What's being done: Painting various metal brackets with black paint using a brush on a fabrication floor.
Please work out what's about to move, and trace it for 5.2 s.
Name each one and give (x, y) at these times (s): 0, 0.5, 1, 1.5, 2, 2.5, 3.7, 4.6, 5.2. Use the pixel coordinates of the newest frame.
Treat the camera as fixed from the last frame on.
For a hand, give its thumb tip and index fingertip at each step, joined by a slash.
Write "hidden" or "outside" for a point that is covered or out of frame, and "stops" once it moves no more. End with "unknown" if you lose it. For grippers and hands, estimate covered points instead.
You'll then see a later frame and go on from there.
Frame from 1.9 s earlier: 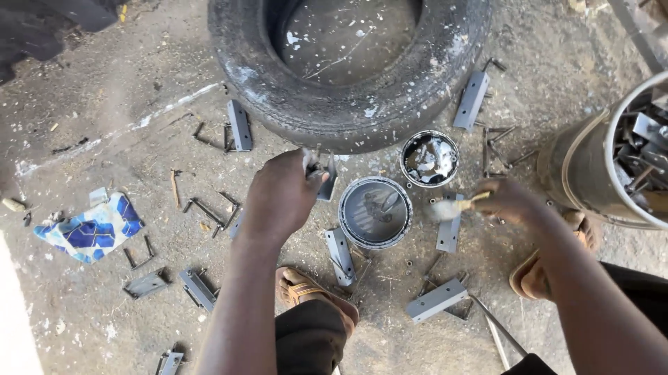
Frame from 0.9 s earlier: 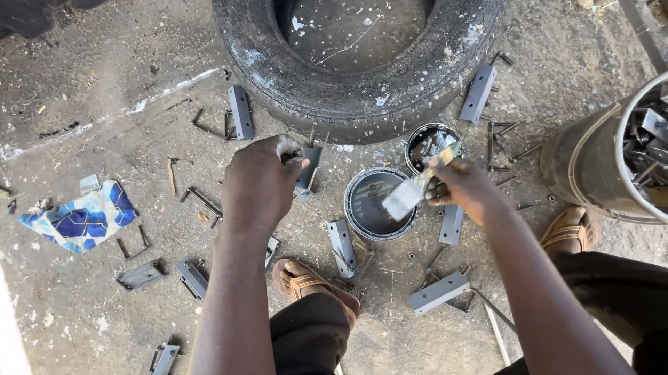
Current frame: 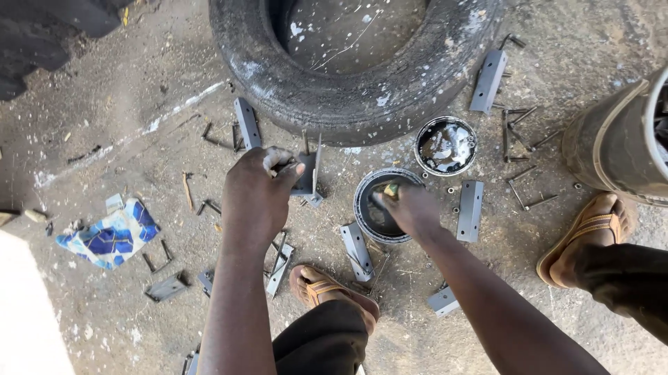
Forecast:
paintbrush with yellow and green handle: (386, 194) (420, 178) (399, 151) (400, 154) (409, 156) (410, 155) (524, 108) (501, 122) (512, 107)
gray angle bracket with bolts: (307, 171) (314, 167) (341, 157) (344, 156) (342, 154) (344, 161) (434, 167) (434, 151) (466, 152)
left hand: (297, 168)/(289, 161) (305, 168)/(302, 164) (317, 151)/(308, 147) (320, 149)/(315, 147) (318, 149)/(316, 146) (322, 150)/(316, 149) (399, 197)/(410, 194) (387, 171)/(392, 166) (428, 209)/(436, 199)
right hand: (379, 201)/(397, 208) (428, 175)/(425, 184) (412, 152)/(409, 160) (415, 154)/(416, 158) (417, 164)/(419, 167) (422, 158)/(421, 160) (520, 126)/(522, 131) (489, 145)/(504, 143) (515, 116)/(520, 110)

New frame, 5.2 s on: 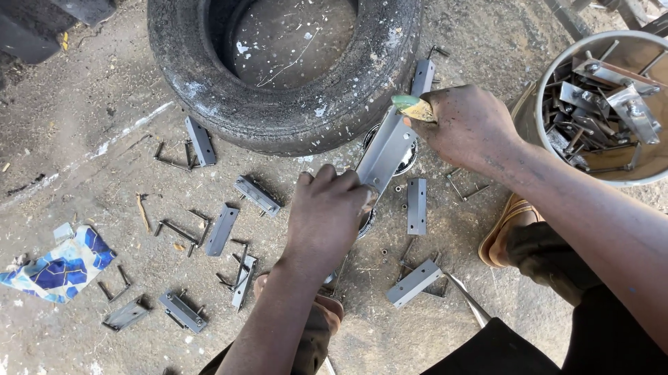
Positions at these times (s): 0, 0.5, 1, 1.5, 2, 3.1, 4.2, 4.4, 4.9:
paintbrush with yellow and green handle: (420, 110) (401, 135) (380, 137) (470, 73) (426, 120) (413, 136) (418, 140) (413, 128) (418, 119)
gray angle bracket with bolts: (387, 152) (386, 154) (367, 156) (333, 155) (323, 149) (314, 153) stops
left hand: (362, 206)/(368, 196) (348, 166)/(338, 160) (364, 164)/(357, 159) (323, 149)/(310, 148) (298, 127)/(281, 130) (277, 125)/(272, 127) (283, 133)/(275, 134) (275, 131)/(273, 129) (277, 132)/(275, 127)
right hand: (420, 118)/(429, 113) (402, 148)/(411, 140) (375, 157)/(382, 145) (456, 55)/(495, 102) (417, 126)/(411, 138) (411, 143)/(419, 144) (413, 149)/(410, 139) (418, 127)/(402, 133) (414, 116)/(413, 127)

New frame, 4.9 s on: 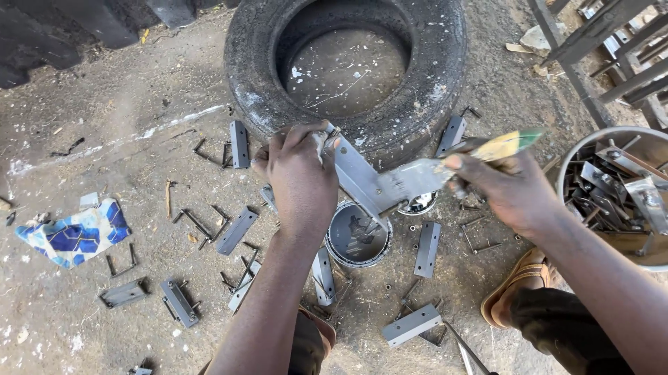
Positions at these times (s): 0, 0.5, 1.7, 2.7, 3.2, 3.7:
paintbrush with yellow and green handle: (455, 166) (456, 152) (472, 155) (602, 121) (525, 155) (476, 177)
gray angle bracket with bolts: (356, 177) (384, 188) (400, 204) (316, 161) (229, 200) hidden
left hand: (328, 151)/(328, 146) (357, 149)/(347, 155) (377, 167)/(370, 159) (322, 167)/(314, 159) (210, 205)/(193, 201) outside
right hand: (453, 162)/(449, 172) (457, 152)/(443, 149) (455, 157)/(446, 161) (581, 110)/(591, 129) unknown

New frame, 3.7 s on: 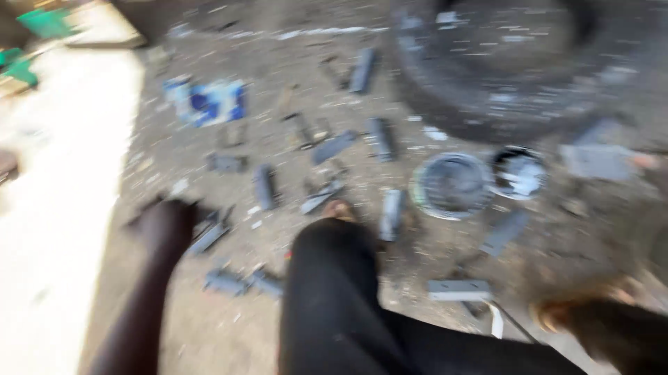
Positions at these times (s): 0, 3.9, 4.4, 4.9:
paintbrush with yellow and green handle: (621, 161) hidden outside outside
left hand: (183, 216)/(190, 217) (581, 187)/(566, 183) outside outside

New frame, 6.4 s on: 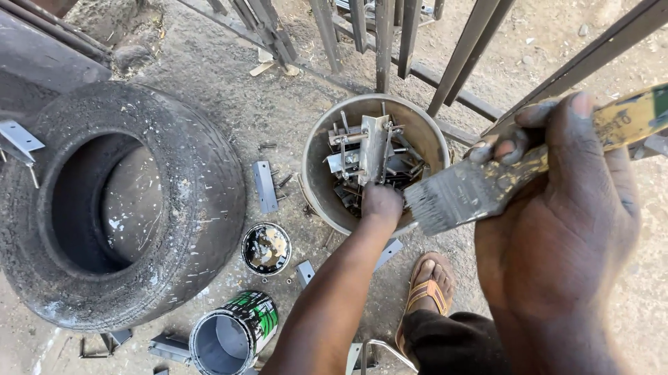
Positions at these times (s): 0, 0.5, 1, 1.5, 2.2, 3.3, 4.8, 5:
paintbrush with yellow and green handle: (527, 165) (494, 172) (481, 173) (451, 167) (189, 294) (124, 350) outside outside
rust-streaked steel angle bracket: (374, 151) (376, 151) (372, 142) (373, 187) (191, 303) (103, 333) (108, 364) (89, 369)
bare steel bracket with long bolts: hidden hidden hidden (367, 148) (205, 311) (108, 335) outside outside
left hand: (388, 214)/(383, 214) (393, 194)/(394, 197) (381, 186)/(399, 174) (366, 162)/(375, 163) (180, 283)/(195, 268) (83, 338)/(104, 324) (56, 364)/(84, 351) (31, 368)/(56, 360)
right hand: (582, 101)/(542, 116) (534, 110)/(497, 125) (515, 114)/(485, 127) (475, 102)/(443, 120) (167, 313)/(194, 286) (86, 374)/(94, 347) outside outside

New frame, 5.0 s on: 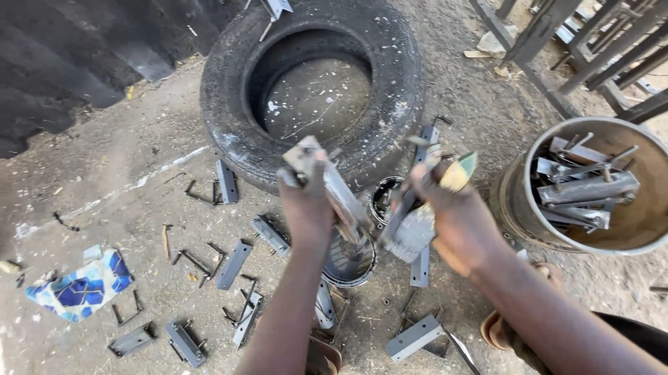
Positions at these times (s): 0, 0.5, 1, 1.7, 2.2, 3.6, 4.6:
paintbrush with yellow and green handle: (433, 206) (438, 186) (390, 200) outside (620, 326) (410, 179) (349, 241)
rust-streaked steel angle bracket: (330, 191) (317, 191) (357, 180) (352, 219) (351, 227) (340, 151) (177, 179)
bare steel bracket with long bolts: (409, 198) (415, 192) (380, 191) outside (591, 329) hidden hidden
left hand: (323, 159)/(305, 169) (291, 170)/(295, 179) (350, 176)/(350, 182) (338, 193)/(343, 185) (339, 202)/(344, 198) (327, 185)/(332, 193) (157, 205)/(173, 207)
right hand: (404, 177)/(399, 199) (403, 180)/(402, 194) (366, 225)/(384, 228) outside (608, 328)/(608, 342) (390, 165)/(395, 185) (340, 247)/(349, 242)

